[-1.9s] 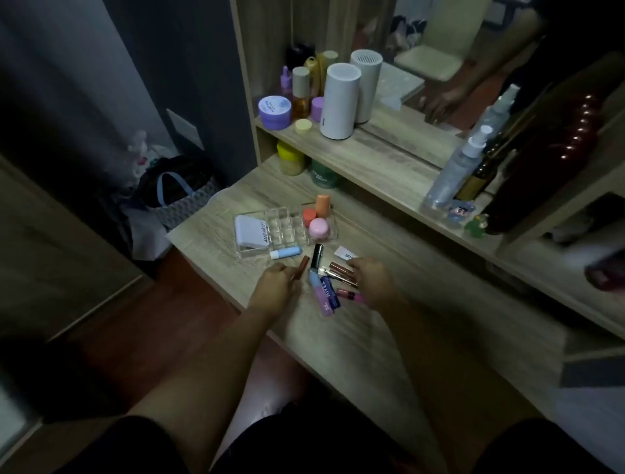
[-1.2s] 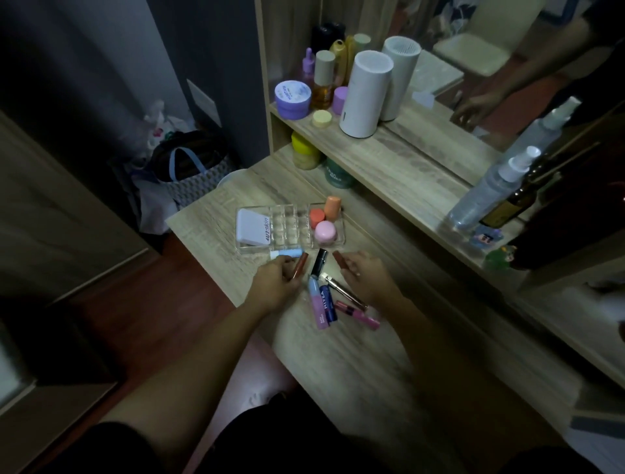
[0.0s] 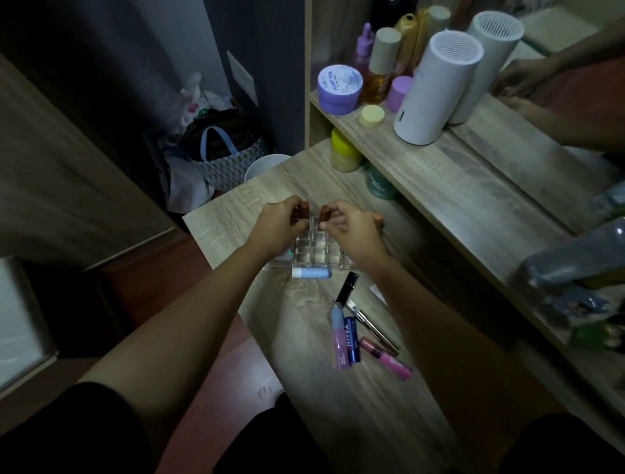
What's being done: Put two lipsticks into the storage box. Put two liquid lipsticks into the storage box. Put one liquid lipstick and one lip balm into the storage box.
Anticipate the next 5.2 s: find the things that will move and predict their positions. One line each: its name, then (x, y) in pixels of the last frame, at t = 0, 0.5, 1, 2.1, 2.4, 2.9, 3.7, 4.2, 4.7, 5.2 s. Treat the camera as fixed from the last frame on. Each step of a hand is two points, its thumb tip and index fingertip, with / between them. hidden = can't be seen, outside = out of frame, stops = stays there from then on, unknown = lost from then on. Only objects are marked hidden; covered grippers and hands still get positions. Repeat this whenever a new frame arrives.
pink liquid lipstick with blue cap: (339, 336) (339, 336) (339, 336) (318, 290) (294, 227) (301, 232) stops
metallic liquid lipstick with silver top: (373, 326) (373, 326) (371, 328) (373, 274) (355, 216) (337, 217) (338, 212) stops
bright pink liquid lipstick: (386, 359) (386, 359) (386, 359) (386, 359) (386, 359) (386, 359) (386, 359) (388, 360) (360, 304) (307, 239)
white lip balm squeeze tube: (378, 293) (378, 293) (378, 293) (378, 293) (378, 293) (378, 293) (378, 293) (388, 300) (394, 286) (345, 234)
left hand: (305, 222)/(302, 211) (300, 223)/(298, 204) (332, 327)/(338, 321) (324, 295)/(318, 287) (296, 236)/(294, 224) (305, 243)/(298, 225) (370, 336)/(369, 318) (372, 350)/(370, 334) (350, 307)/(351, 288) (316, 232)/(315, 214)
right hand: (323, 226)/(323, 212) (330, 227)/(328, 205) (367, 316)/(365, 303) (368, 283)/(370, 265) (354, 223)/(362, 206) (336, 227)/(342, 210) (397, 288)/(393, 278) (396, 308)/(393, 295) (393, 286)/(394, 276) (353, 237)/(354, 228)

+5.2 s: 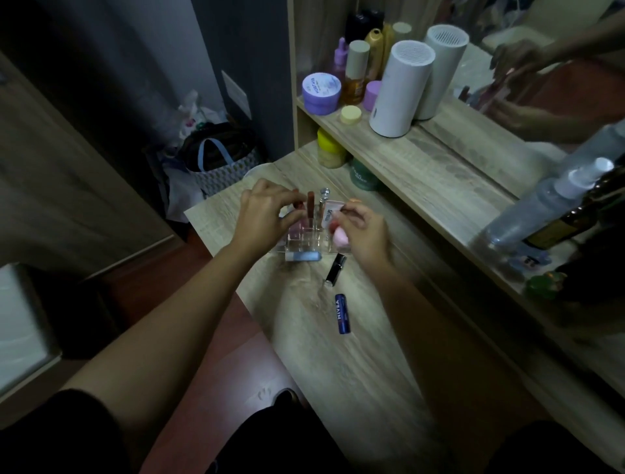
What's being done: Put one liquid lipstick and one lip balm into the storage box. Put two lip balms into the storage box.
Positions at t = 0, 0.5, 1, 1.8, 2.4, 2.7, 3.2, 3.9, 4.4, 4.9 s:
light blue lip balm: (303, 256) (303, 256) (303, 256) (302, 267) (310, 311) (293, 275) (291, 234) stops
dark blue Nivea lip balm: (342, 314) (342, 314) (342, 314) (341, 313) (337, 317) (329, 274) (309, 232) stops
left hand: (304, 212)/(303, 197) (309, 218)/(306, 206) (309, 219)/(302, 203) (296, 279)/(292, 266) (312, 322)/(302, 315) (299, 287)/(293, 282) (292, 240)/(289, 234) (289, 240)/(288, 240) (282, 253)/(280, 243) (304, 302)/(306, 277)
right hand: (337, 217)/(337, 208) (332, 220)/(332, 213) (332, 227)/(333, 210) (338, 316)/(346, 304) (332, 320)/(341, 308) (324, 282)/(332, 267) (306, 244)/(312, 229) (308, 241)/(313, 227) (312, 248)/(313, 232) (339, 264)/(345, 265)

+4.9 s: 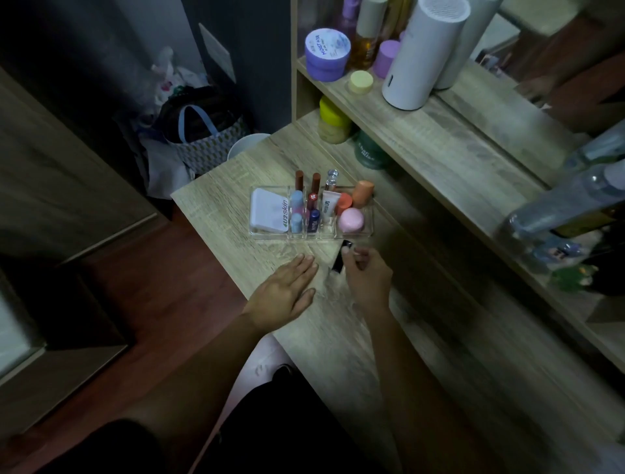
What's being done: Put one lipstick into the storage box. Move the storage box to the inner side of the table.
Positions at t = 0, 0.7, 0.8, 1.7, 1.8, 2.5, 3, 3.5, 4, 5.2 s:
black lipstick: (341, 257) (349, 262) (350, 262) (351, 258) (351, 255) (343, 221) (332, 224) (332, 221) (336, 227) (336, 227)
left hand: (309, 292)/(311, 266) (312, 291)/(311, 266) (312, 291)/(311, 266) (312, 291)/(311, 266) (312, 291)/(312, 266) (311, 290)/(310, 264) (310, 292)/(311, 265) (312, 291)/(312, 265) (282, 261)/(263, 251) (291, 242)/(270, 193)
right hand: (347, 251)/(352, 252) (349, 263)/(358, 248) (350, 261)/(361, 255) (353, 255)/(348, 242) (354, 251)/(349, 240) (345, 222)/(342, 210) (334, 233)/(336, 216) (336, 229)/(337, 211) (339, 237)/(365, 207) (347, 253)/(365, 229)

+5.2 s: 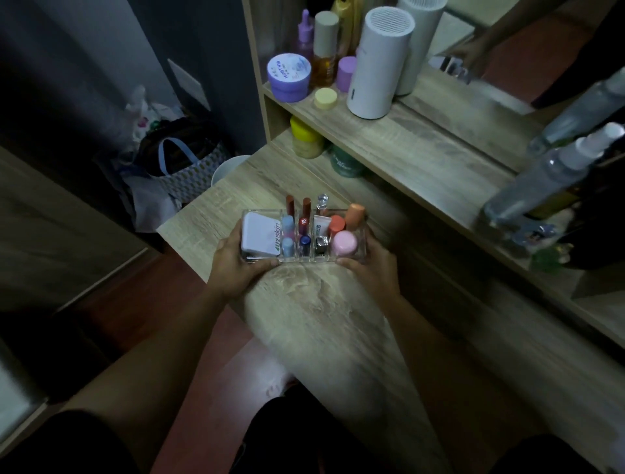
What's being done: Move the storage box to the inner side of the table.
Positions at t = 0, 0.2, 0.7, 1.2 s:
clear cosmetics storage box: (304, 236) (323, 247) (410, 301) (482, 349)
left hand: (280, 260)/(253, 215) (296, 267)/(276, 217) (372, 309)/(369, 253) (435, 346)/(447, 291)
right hand: (337, 263)/(350, 237) (353, 277)/(372, 247) (432, 344)/(465, 321) (495, 394)/(524, 386)

